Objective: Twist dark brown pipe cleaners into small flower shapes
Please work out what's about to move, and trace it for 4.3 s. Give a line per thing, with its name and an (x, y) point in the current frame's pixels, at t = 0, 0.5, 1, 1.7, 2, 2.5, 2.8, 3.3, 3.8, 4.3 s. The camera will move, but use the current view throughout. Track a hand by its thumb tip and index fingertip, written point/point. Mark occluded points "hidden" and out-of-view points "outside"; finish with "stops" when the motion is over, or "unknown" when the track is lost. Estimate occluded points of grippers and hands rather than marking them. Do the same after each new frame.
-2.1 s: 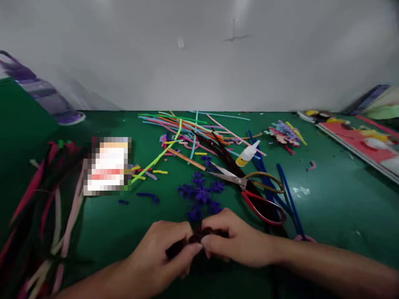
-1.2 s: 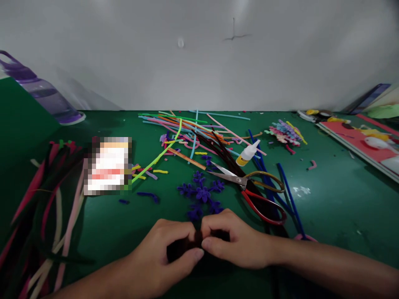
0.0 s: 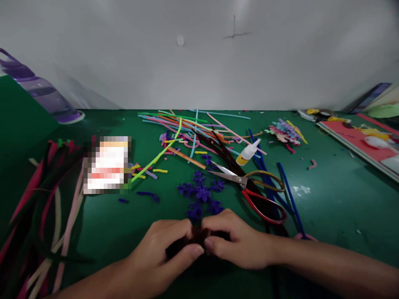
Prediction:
left hand: (200, 243)/(189, 257) (200, 242)/(192, 260) (201, 242)/(191, 260) (200, 248)/(190, 265) (200, 251)/(191, 264) stops
right hand: (206, 246)/(214, 254) (206, 249)/(211, 262) (204, 258)/(215, 258) (204, 252)/(214, 259) (204, 247)/(216, 256) (202, 249)/(214, 256) (204, 251)/(218, 258) stops

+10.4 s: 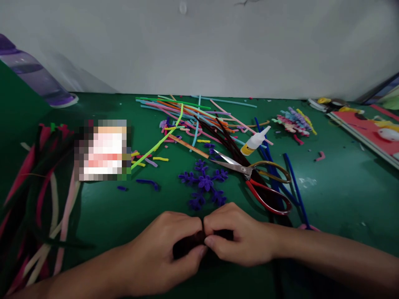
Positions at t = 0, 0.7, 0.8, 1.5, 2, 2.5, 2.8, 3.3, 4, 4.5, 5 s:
dark brown pipe cleaner flower: (201, 237) (201, 237) (201, 237) (202, 233) (204, 229) (202, 232) (203, 228) (205, 229) (204, 227) (203, 229) (202, 232)
left hand: (201, 245)/(196, 254) (201, 245)/(196, 254) (201, 245)/(197, 254) (202, 240)/(193, 250) (202, 242)/(194, 250) (205, 245)/(193, 257) (206, 242)/(195, 254) (202, 238)/(193, 262) (202, 241)/(196, 254) (202, 243)/(196, 256) (202, 244)/(198, 258)
right hand: (209, 243)/(220, 248) (209, 242)/(220, 248) (208, 243)/(220, 249) (207, 234)/(223, 244) (209, 224)/(221, 238) (205, 235)/(222, 242) (207, 229)/(225, 238) (207, 228)/(226, 239) (207, 223)/(221, 238) (205, 227)/(220, 238) (205, 229)/(218, 240)

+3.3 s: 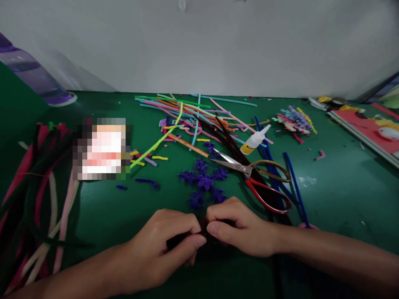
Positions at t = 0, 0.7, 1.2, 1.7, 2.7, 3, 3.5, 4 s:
left hand: (202, 237)/(193, 261) (201, 240)/(195, 253) (202, 242)/(195, 255) (202, 242)/(197, 256) (206, 249)/(200, 253) (206, 249)/(202, 254) (207, 246)/(204, 252) (205, 247)/(201, 254)
right hand: (206, 227)/(226, 238) (206, 222)/(221, 237) stops

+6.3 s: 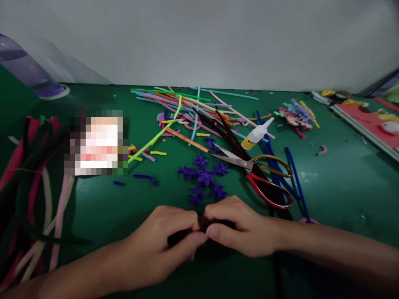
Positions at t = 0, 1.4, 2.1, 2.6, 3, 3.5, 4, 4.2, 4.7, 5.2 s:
left hand: (202, 233)/(194, 255) (199, 223)/(197, 235) (200, 228)/(194, 241) (205, 234)/(192, 240) (201, 230)/(193, 239) (201, 229)/(197, 240) (202, 237)/(190, 255) (200, 232)/(192, 249) (201, 225)/(195, 248) (200, 218)/(196, 242)
right hand: (206, 233)/(222, 238) (206, 233)/(220, 240) (205, 229)/(227, 232) (205, 231)/(224, 237) (205, 227)/(220, 239) (207, 223)/(222, 236) (206, 223)/(220, 240) (211, 215)/(219, 240) (212, 222)/(225, 237) (214, 216)/(220, 234)

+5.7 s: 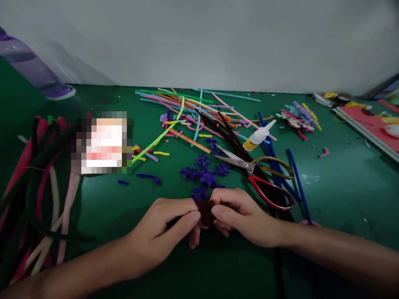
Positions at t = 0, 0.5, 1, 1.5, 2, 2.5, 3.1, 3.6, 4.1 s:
dark brown pipe cleaner flower: (205, 212) (203, 208) (204, 201) (202, 171) (210, 122) (208, 114) (197, 144) (186, 171) (186, 171)
left hand: (199, 214)/(201, 242) (196, 210)/(196, 234) (194, 201)/(198, 223) (193, 197)/(191, 225) (193, 199)/(191, 228) (197, 202)/(193, 229) (211, 272)/(199, 281) (213, 285)/(201, 288) (214, 283)/(200, 287)
right hand: (212, 209)/(219, 222) (208, 206)/(217, 218) (209, 203)/(208, 219) (210, 175)/(214, 193) (214, 116)/(217, 125) (220, 118)/(213, 117) (200, 141)/(195, 140) (212, 171)/(208, 176) (213, 168)/(206, 172)

